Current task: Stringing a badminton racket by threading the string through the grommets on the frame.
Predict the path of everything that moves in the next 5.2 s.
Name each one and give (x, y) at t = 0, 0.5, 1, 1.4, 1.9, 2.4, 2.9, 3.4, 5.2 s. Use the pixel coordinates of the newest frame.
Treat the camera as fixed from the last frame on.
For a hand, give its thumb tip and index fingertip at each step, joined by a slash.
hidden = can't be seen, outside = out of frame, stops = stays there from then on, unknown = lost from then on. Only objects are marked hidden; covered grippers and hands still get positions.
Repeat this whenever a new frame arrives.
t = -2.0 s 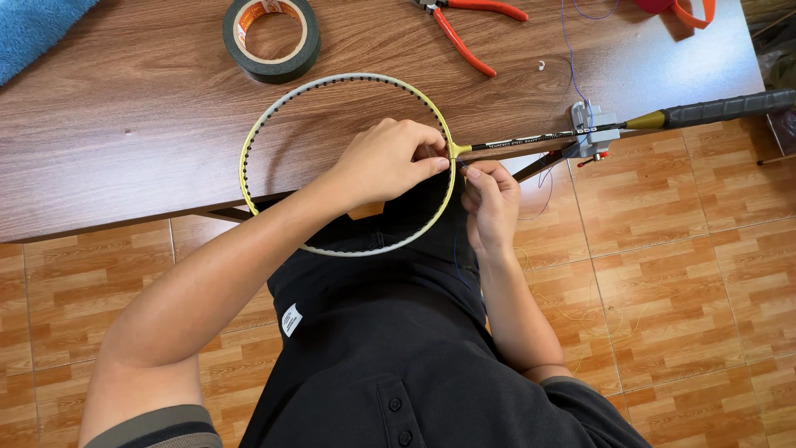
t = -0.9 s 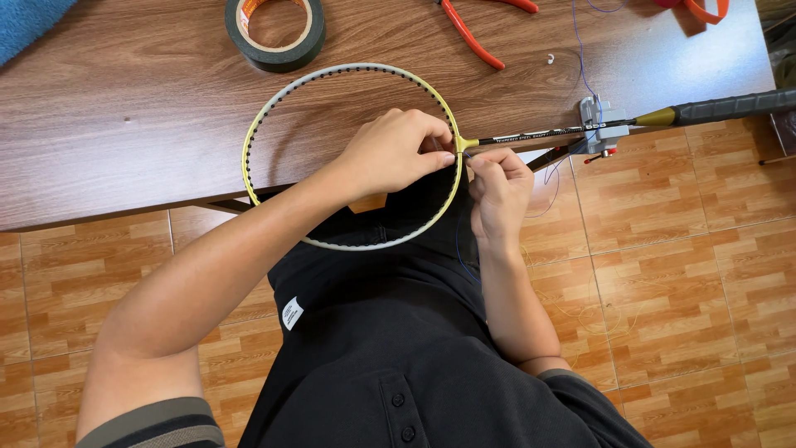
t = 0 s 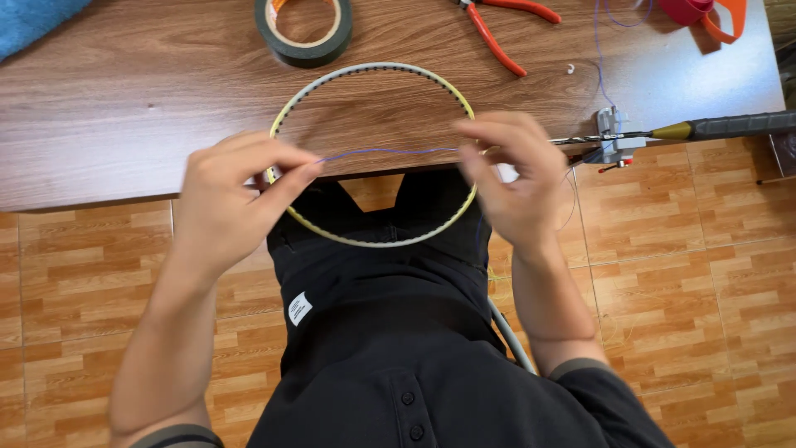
thin blue racket string: (386, 151) (289, 174) (350, 98) (346, 101) (351, 96) (364, 105) (362, 144) (371, 175) (365, 170)
left hand: (325, 173)/(322, 169) (289, 187)/(284, 175) (264, 173)/(264, 161) (279, 182)/(285, 172) (283, 183)/(288, 175) (284, 183)/(290, 176) (200, 163)/(212, 166) (150, 177)/(160, 177) (23, 212)/(27, 214)
right hand: (467, 147)/(466, 127) (297, 184)/(298, 174) (299, 177)/(308, 170) (299, 181)/(308, 172) (300, 179)/(308, 172) (295, 185)/(300, 177) (516, 158)/(520, 148) (527, 157)/(522, 162) (509, 171)/(508, 173)

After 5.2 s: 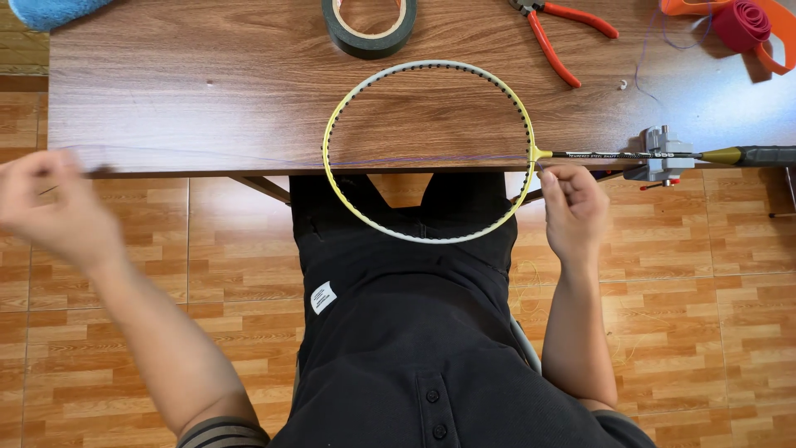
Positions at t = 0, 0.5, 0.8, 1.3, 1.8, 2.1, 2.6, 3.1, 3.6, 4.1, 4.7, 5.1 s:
thin blue racket string: (404, 158) (405, 154) (408, 150) (404, 147) (397, 148) (393, 147) (392, 147) (354, 151) (274, 148) (286, 144) (369, 150) (368, 150)
right hand: (547, 175)/(544, 177) (554, 185)/(554, 188) (568, 180)/(572, 175) (549, 186)/(556, 177) (466, 218)/(467, 211) (438, 222)/(437, 215) (428, 223)/(429, 213) (383, 172)/(382, 157) (287, 152)/(295, 146) (295, 143)/(302, 137) (349, 113)/(352, 103) (354, 115)/(357, 107)

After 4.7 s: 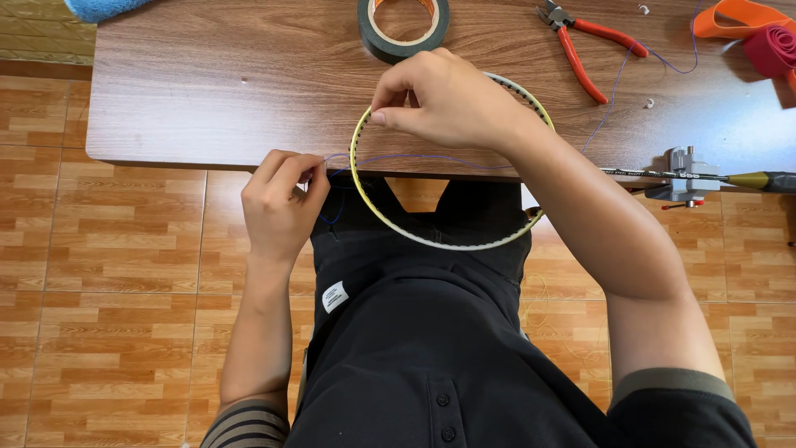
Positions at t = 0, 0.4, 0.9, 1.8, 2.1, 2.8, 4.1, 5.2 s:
thin blue racket string: (392, 156) (390, 155) (390, 155) (385, 154) (379, 153) (364, 164) stops
right hand: (377, 119)/(379, 109) (381, 121)/(383, 113) (384, 125)/(383, 117) (383, 131)/(384, 122) (383, 137)/(386, 128) (378, 162)/(381, 157) stops

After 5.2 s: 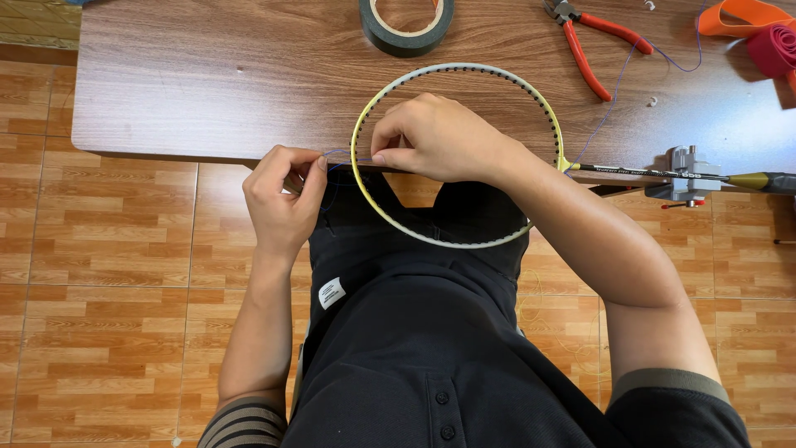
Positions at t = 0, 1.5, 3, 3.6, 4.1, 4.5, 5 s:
thin blue racket string: (363, 161) (365, 160) (365, 161) (362, 159) (535, 145) (397, 156) (397, 154)
left hand: (321, 156)/(316, 159) (324, 159)/(319, 162) (336, 163)/(330, 163) (350, 156)/(347, 148) (527, 154)/(521, 143) (526, 172)/(517, 166) (526, 163)/(521, 161)
right hand: (376, 161)/(380, 157) (377, 162)/(381, 157) (378, 163)/(383, 159) (371, 159)/(371, 154) (546, 152)/(545, 144) (567, 142)/(569, 133) (571, 139)/(573, 131)

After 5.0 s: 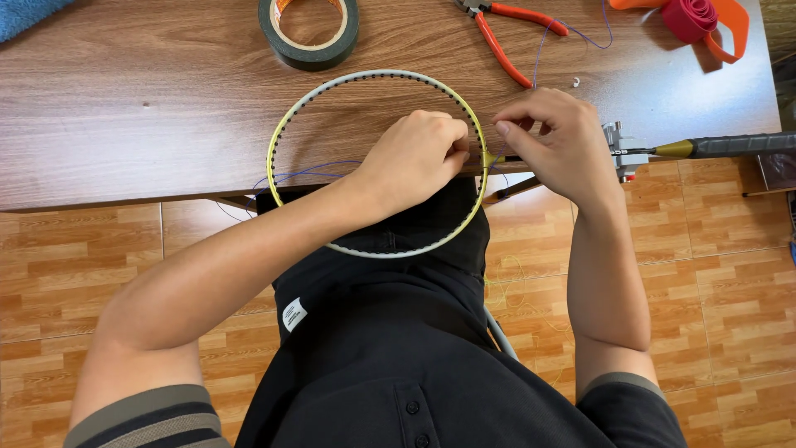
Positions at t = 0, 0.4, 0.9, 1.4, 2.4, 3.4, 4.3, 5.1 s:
thin blue racket string: (330, 163) (331, 163) (331, 162) (332, 162) (330, 161) (540, 93) (526, 96) (494, 137)
left hand: (459, 156)/(456, 155) (456, 155)/(451, 156) (457, 153)/(452, 154) (455, 153)/(449, 154) (465, 160)/(460, 159) (535, 117)/(527, 112) (533, 105)/(534, 119) (472, 134)/(466, 134)
right hand: (500, 126)/(501, 118) (503, 130)/(503, 119) (500, 134)/(502, 124) (499, 138)/(501, 127) (498, 148)/(496, 139) (586, 71)/(583, 74) (561, 88)/(558, 59) (522, 137)/(522, 131)

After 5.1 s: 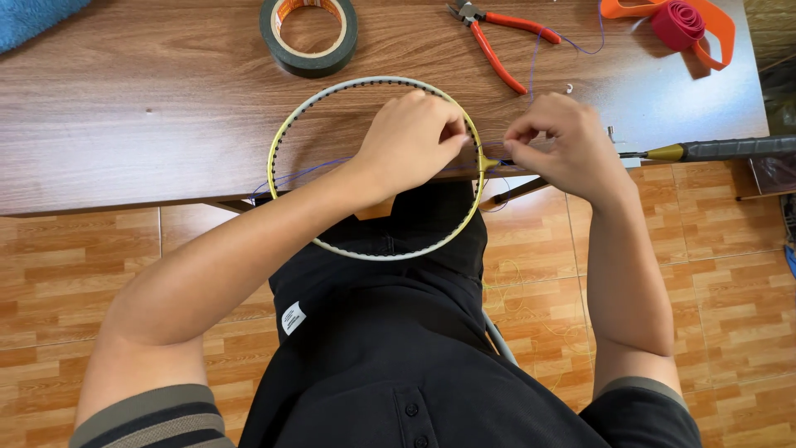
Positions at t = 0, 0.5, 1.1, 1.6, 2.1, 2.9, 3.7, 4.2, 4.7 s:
thin blue racket string: (488, 143) (497, 142) (495, 148) (492, 155) (488, 157) (337, 127) (292, 171) stops
left hand: (466, 140)/(460, 140) (465, 154)/(464, 153) (466, 152)/(465, 151) (465, 155)/(468, 150) (465, 159)/(474, 158) (330, 136)/(331, 125) (261, 169)/(269, 171) (271, 170)/(276, 170) (272, 170)/(276, 170)
right hand: (515, 143)/(515, 136) (524, 143)/(526, 139) (516, 152)/(520, 151) (513, 152)/(518, 149) (505, 152)/(511, 147) (353, 133)/(349, 117) (307, 171)/(315, 166) stops

